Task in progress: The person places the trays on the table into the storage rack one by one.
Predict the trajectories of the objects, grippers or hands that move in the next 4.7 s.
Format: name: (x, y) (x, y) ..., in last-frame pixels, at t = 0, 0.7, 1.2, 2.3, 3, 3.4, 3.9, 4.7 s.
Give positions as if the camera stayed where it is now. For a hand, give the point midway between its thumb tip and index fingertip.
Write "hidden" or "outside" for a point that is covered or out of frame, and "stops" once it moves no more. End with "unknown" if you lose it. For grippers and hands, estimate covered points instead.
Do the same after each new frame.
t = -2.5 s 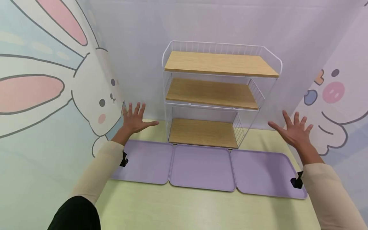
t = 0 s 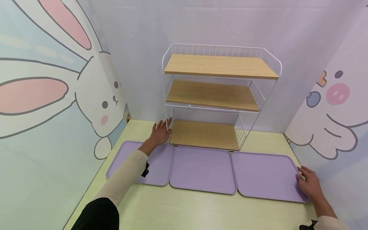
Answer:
purple plastic tray: (269, 176) (273, 177) (271, 177) (241, 168) (220, 163) (209, 156) (206, 140) (202, 134)
right hand: (304, 173) (303, 172) (302, 172) (272, 162) (252, 158) (240, 152) (234, 138) (228, 135)

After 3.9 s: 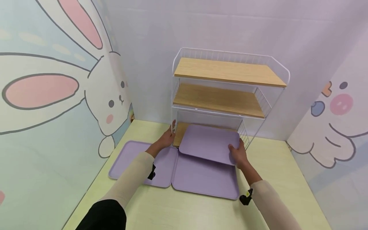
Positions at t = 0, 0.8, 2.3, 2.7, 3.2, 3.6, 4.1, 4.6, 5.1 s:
purple plastic tray: (210, 144) (205, 136) (205, 133) (209, 134) stops
right hand: (238, 142) (231, 139) (232, 139) (233, 147) (238, 167) (237, 176) (241, 177) (237, 176) (240, 173)

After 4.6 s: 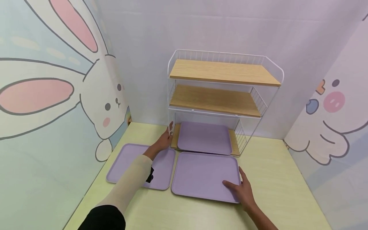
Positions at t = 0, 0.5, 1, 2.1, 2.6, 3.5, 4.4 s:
purple plastic tray: (206, 176) (209, 174) (214, 158) (216, 125) (216, 113) (213, 101) (213, 97)
right hand: (235, 176) (238, 173) (245, 157) (251, 125) (247, 113) (244, 103) (242, 103)

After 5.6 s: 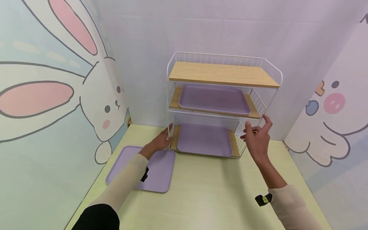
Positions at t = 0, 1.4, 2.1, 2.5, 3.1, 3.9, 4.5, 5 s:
purple plastic tray: (149, 169) (147, 169) (163, 173) (188, 177) (195, 177) (203, 180) (203, 179) (203, 177)
right hand: (257, 118) (171, 174) (193, 182) (219, 183) (225, 176) (236, 173) (231, 179) (233, 176)

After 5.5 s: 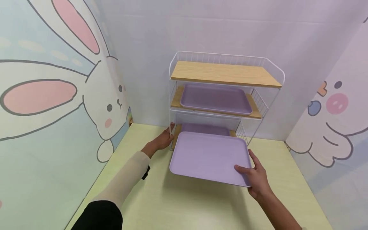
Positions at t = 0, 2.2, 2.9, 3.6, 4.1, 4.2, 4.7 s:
purple plastic tray: (211, 158) hidden (225, 77) (225, 72) (223, 69) stops

